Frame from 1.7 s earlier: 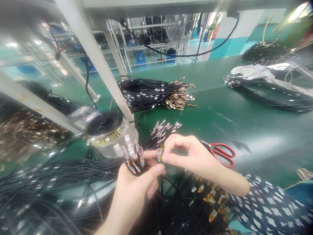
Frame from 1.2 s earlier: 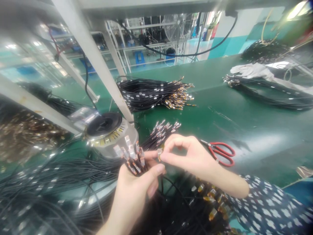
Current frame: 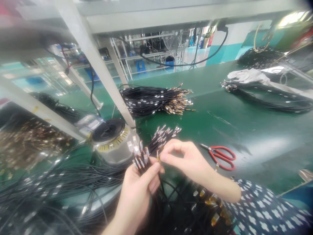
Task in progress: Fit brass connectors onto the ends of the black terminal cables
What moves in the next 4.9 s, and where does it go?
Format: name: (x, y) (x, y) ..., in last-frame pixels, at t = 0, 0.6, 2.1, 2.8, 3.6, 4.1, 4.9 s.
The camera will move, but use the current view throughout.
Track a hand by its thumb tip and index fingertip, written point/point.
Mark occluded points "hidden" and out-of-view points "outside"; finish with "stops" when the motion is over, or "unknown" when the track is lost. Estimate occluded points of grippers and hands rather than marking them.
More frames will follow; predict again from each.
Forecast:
left hand: (161, 163)/(158, 166) (163, 167)/(159, 168) (158, 162)/(156, 163) (155, 160)/(151, 156) (155, 162)/(153, 155) (156, 162)/(154, 156) (155, 160)/(151, 163)
right hand: (161, 157)/(165, 164) (159, 160)/(164, 163) (163, 151)/(160, 153) (158, 156)/(162, 160) (155, 156)/(161, 160) (154, 156)/(161, 160) (159, 149)/(156, 154)

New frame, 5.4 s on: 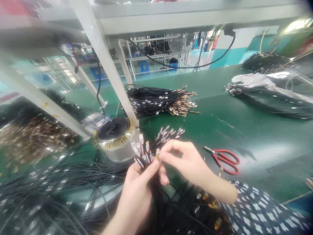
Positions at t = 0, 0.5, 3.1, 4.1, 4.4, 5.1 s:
bundle of black cables with metal plugs: (145, 159) (146, 160) (161, 167) (141, 178) (147, 169) (143, 168)
small amber tape strip: hidden hidden hidden hidden (191, 143) (164, 149)
left hand: (161, 159)/(161, 164) (163, 162)/(161, 164) (173, 174)/(175, 179) (159, 181)/(161, 182) (164, 172)/(163, 174) (160, 172)/(159, 170)
right hand: (158, 153)/(164, 161) (160, 156)/(167, 164) (136, 113)/(135, 112) (214, 211)/(206, 182) (195, 160)/(192, 144) (156, 170)/(163, 149)

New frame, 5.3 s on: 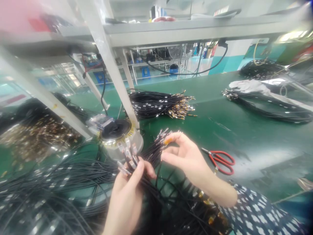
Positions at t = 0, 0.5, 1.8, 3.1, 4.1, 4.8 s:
bundle of black cables with metal plugs: (131, 164) (141, 166) (137, 168) (141, 168) (138, 167) (140, 167)
single black cable with metal plug: (162, 159) (159, 161) (155, 161) stops
small amber tape strip: (167, 141) (169, 144) (166, 155) hidden (165, 152) (168, 151)
left hand: (145, 160)/(148, 167) (163, 169)/(157, 168) (160, 167)/(150, 158) (164, 168)/(156, 165) (158, 168)/(155, 167) (162, 169)/(157, 168)
right hand: (161, 158)/(169, 142) (165, 157)/(171, 144) (158, 159)/(169, 156) (160, 158)/(173, 158) (157, 164)/(165, 153) (159, 160)/(171, 152)

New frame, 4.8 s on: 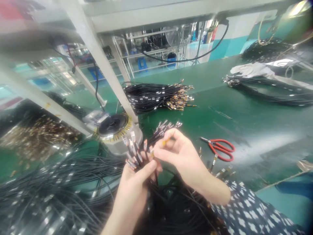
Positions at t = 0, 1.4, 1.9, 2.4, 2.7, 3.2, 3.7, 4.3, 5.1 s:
bundle of black cables with metal plugs: (137, 159) (142, 156) (144, 155) (140, 163) (142, 166) (148, 160) (148, 161) (152, 159) (152, 159)
single black cable with metal plug: (152, 154) (175, 153) hidden hidden hidden hidden hidden hidden hidden
small amber tape strip: (164, 142) (179, 139) (198, 153) (174, 131) (174, 136) (171, 145) (172, 157) (180, 147) (172, 155)
left hand: (158, 160)/(154, 160) (163, 155)/(162, 160) (159, 154)/(159, 153) (158, 159)/(160, 160) (164, 165)/(159, 162) (168, 160)/(164, 161) (171, 159)/(164, 162) (169, 160)/(163, 156) (173, 160)/(168, 164)
right hand: (155, 151)/(167, 143) (177, 153)/(182, 140) (223, 186)/(196, 153) (169, 150)/(174, 133) (174, 159)/(175, 138) (181, 142)/(173, 145) (186, 151)/(170, 159) (178, 148)/(181, 153) (171, 156)/(176, 159)

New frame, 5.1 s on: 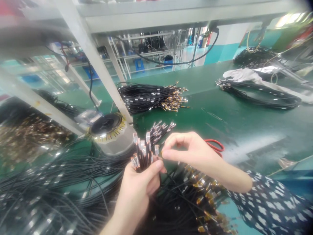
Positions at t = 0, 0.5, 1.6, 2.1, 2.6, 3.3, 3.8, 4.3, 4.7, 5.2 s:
bundle of black cables with metal plugs: (143, 158) (141, 158) (142, 158) (140, 157) (139, 159) (139, 158) (140, 161) (143, 155) (145, 156) (134, 161)
small amber tape strip: (162, 153) (163, 139) (156, 155) (155, 154) (154, 153) (154, 157) hidden hidden hidden hidden
left hand: (163, 159)/(158, 162) (161, 157)/(155, 161) (162, 159)/(158, 164) (158, 154)/(158, 169) (157, 157)/(156, 161) (157, 158)/(157, 163) (159, 161)/(157, 168) (161, 162)/(158, 159) (160, 160)/(160, 156) (156, 162)/(151, 163)
right hand: (161, 155)/(165, 158) (163, 140)/(167, 145) (156, 154)/(162, 157) (157, 153)/(160, 157) (156, 154)/(161, 158) (152, 153)/(158, 159) (154, 157)/(159, 157) (173, 135)/(178, 165) (153, 156)/(158, 160) (155, 165)/(159, 159)

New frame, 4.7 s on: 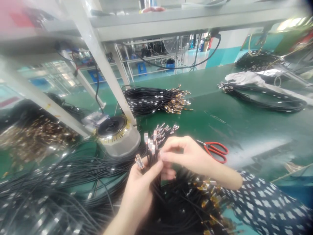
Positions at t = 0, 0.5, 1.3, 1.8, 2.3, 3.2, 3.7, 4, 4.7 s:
bundle of black cables with metal plugs: (151, 157) (140, 162) hidden hidden (123, 164) (137, 162) (142, 162) stops
small amber tape strip: hidden hidden hidden hidden (123, 106) (160, 147) (164, 157) (161, 158) (159, 157)
left hand: (166, 161)/(165, 157) (162, 163)/(157, 164) unknown
right hand: (160, 157)/(163, 161) (161, 166)/(164, 161) (119, 113)/(123, 115) (121, 108)/(123, 110) (124, 111)/(124, 107) (166, 158)/(161, 154) (165, 160)/(168, 163) (163, 161)/(165, 163) (160, 158)/(164, 162)

